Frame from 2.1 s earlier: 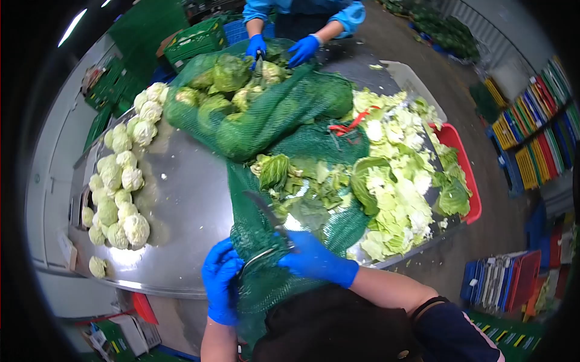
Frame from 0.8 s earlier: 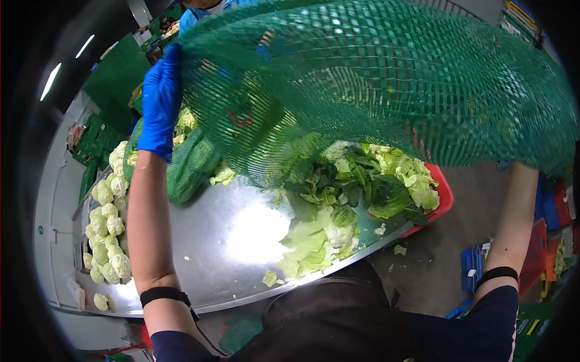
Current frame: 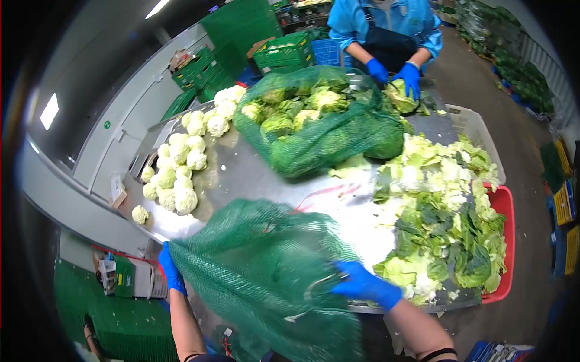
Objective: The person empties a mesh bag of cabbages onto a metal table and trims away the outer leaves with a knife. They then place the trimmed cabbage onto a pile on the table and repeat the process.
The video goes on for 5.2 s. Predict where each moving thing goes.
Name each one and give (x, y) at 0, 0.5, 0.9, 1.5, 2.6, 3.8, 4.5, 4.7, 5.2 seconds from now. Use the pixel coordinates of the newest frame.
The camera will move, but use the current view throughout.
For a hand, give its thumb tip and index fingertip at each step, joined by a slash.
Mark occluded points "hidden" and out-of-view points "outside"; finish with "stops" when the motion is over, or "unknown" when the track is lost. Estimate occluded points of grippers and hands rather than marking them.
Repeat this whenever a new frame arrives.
empty green mesh bag: (267, 271) (310, 231) (395, 218) (480, 241) (217, 290) hidden hidden hidden hidden
curved knife: hidden hidden hidden hidden (365, 232) hidden (298, 142) (302, 143) (338, 187)
large cabbage: hidden hidden hidden hidden hidden (285, 150) (286, 154) (289, 155) (301, 197)
heap of loose cabbage leaves: (440, 213) (440, 213) (462, 234) (510, 252) (490, 238) stops
left hand: (165, 245)/(174, 243) (297, 220)/(282, 207) (393, 186)/(390, 172) (489, 210)/(489, 195) (182, 321)/(182, 310) (326, 152)/(322, 149) (266, 161)/(275, 165) (270, 159)/(280, 160) (280, 216)/(282, 207)
right hand: (328, 289)/(321, 260) (339, 276)/(336, 270) (418, 263)/(412, 256) (487, 274)/(496, 263) (349, 252)/(343, 232) (386, 267)/(384, 268) (289, 146)/(308, 141) (294, 149)/(310, 143) (322, 197)/(327, 193)

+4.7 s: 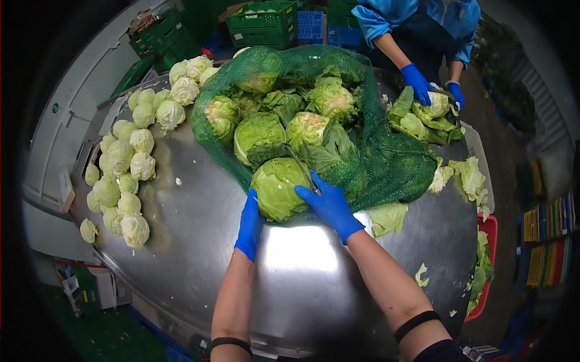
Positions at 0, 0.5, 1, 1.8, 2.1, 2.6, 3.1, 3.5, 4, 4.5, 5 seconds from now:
curved knife: (305, 174) (359, 251) (403, 320) (395, 313) (392, 311) hidden hidden hidden hidden hidden (429, 278)
large cabbage: (281, 188) (308, 264) (387, 327) (394, 320) (388, 316) (401, 322) (395, 329) (385, 321) stops
left hand: (251, 190)/(263, 185) (279, 291)/(275, 269) (380, 347)/(380, 315) (388, 340)/(386, 305) (381, 328)/(375, 293) (393, 343)/(387, 308) (378, 339)/(380, 299) (385, 335)/(363, 305) (380, 327)/(363, 297) (383, 336)/(365, 303) (387, 338)/(364, 301)
right hand: (297, 190)/(315, 171) (338, 268)/(342, 256) (392, 334)/(398, 326) (391, 332)/(395, 327) (386, 321)/(386, 319) (414, 331)/(423, 311) (415, 334)/(433, 314) (405, 320)/(416, 300) (399, 293)/(400, 283) (396, 324)/(410, 297) (420, 292)/(439, 272)

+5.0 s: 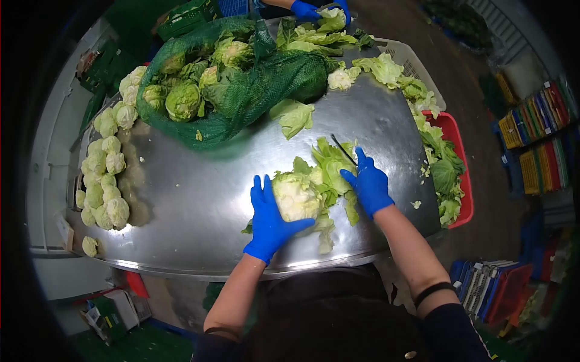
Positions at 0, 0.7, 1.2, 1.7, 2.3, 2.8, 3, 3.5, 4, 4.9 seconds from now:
curved knife: (347, 156) (313, 159) (303, 176) (320, 177) (336, 177) (312, 201) (329, 171) hidden hidden (320, 164)
large cabbage: (295, 197) (298, 202) (298, 194) (314, 204) (312, 194) (306, 208) (311, 202) (312, 209) (310, 203) (307, 202)
bunch of outer cabbage leaves: (333, 172) (375, 179) stops
left hand: (312, 221)/(264, 178) (311, 230)/(269, 186) (319, 215)/(273, 181) (313, 227)/(288, 179) (323, 222)/(286, 187) (315, 234)/(283, 188) (317, 232)/(288, 187) (315, 237)/(300, 188) (324, 228)/(282, 193) (316, 228)/(280, 186)
right hand: (343, 172)/(359, 149) (310, 171)/(318, 162) (308, 195)/(317, 167) (333, 177)/(343, 178) (334, 187)/(336, 174) (316, 211)/(328, 176) (326, 180)/(332, 166) (318, 202)/(322, 166) (333, 185)/(341, 182) (317, 172)/(326, 171)

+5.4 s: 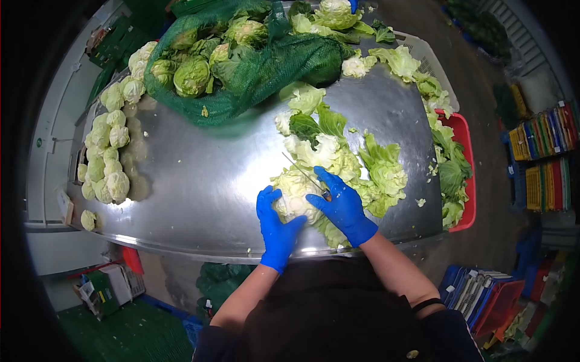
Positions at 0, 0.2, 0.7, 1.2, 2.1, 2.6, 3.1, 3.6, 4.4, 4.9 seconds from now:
curved knife: (310, 178) (322, 186) (319, 180) (314, 155) (318, 156) (299, 184) (275, 202) (282, 191) (283, 197) (282, 186)
large cabbage: (296, 196) (299, 197) (305, 197) (309, 201) (296, 209) (294, 212) (292, 216) (299, 221) (295, 218) (300, 216)
left hand: (304, 216)/(280, 194) (307, 217)/(290, 198) (311, 216)/(283, 186) (312, 222)/(285, 184) (303, 223)/(272, 198) (301, 217)/(272, 203) (309, 229)/(270, 196) (314, 233)/(270, 196) stops
right hand: (309, 198)/(320, 169) (310, 200)/(318, 174) (315, 198)/(322, 163) (305, 163)/(311, 155) (316, 176)/(316, 163) (310, 200)/(308, 188) (286, 219)/(293, 184) (291, 208)/(294, 179) (295, 211)/(306, 201) (290, 202)/(297, 190)

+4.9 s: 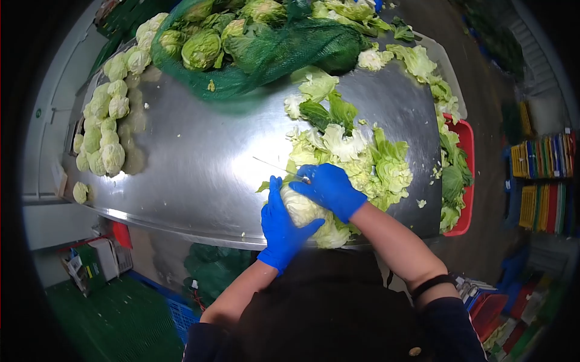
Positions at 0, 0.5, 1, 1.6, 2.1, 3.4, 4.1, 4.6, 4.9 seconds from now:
curved knife: (286, 171) (321, 173) (310, 172) (304, 170) (346, 156) (316, 152) (322, 155) (311, 165) (303, 145)
large cabbage: (303, 205) (299, 197) (291, 198) (269, 189) (268, 206) (280, 195) (266, 185) (267, 185) (275, 195)
left hand: (319, 222)/(272, 179) (303, 206)/(288, 175) (270, 179)/(289, 178) (277, 200)/(266, 174) (221, 212)/(252, 161) (233, 190)/(255, 168) (224, 188)/(251, 168) (224, 184)/(252, 165) (224, 190)/(253, 168)
right hand: (293, 188)/(301, 177) (317, 197)/(318, 181) (319, 187)/(336, 156) (303, 201)/(325, 148) (339, 168)/(330, 178) (308, 184)/(304, 166) (319, 200)/(310, 191) (317, 202)/(306, 182) (303, 180)/(298, 151)

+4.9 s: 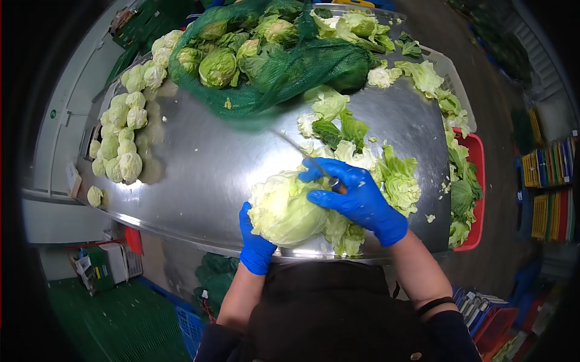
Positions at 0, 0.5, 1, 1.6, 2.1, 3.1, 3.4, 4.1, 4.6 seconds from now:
curved knife: (313, 163) (328, 201) (330, 160) (342, 171) (365, 167) (361, 174) (340, 209) (329, 191) (358, 177)
large cabbage: (287, 209) (278, 200) (285, 216) (299, 203) (281, 228) (315, 197) (312, 205) (326, 195) (310, 222)
bunch of outer cabbage leaves: (362, 172) (362, 172) (362, 172) (362, 172) (369, 186) (400, 179) stops
left hand: (240, 203)/(268, 183) (237, 201)/(260, 183) (247, 205)/(272, 187) (247, 239)/(250, 172) (256, 247)/(260, 201) (268, 261)/(261, 196) (316, 240)/(287, 179) (339, 215)/(309, 177) (313, 247)/(288, 203)
right hand: (313, 195)/(308, 168) (328, 240)/(323, 230) (325, 193)/(324, 183) (335, 182)/(320, 191) (352, 184)/(357, 179) (346, 200)/(336, 187) (345, 189)/(326, 202) (340, 208)/(349, 184) (354, 179)/(358, 182)

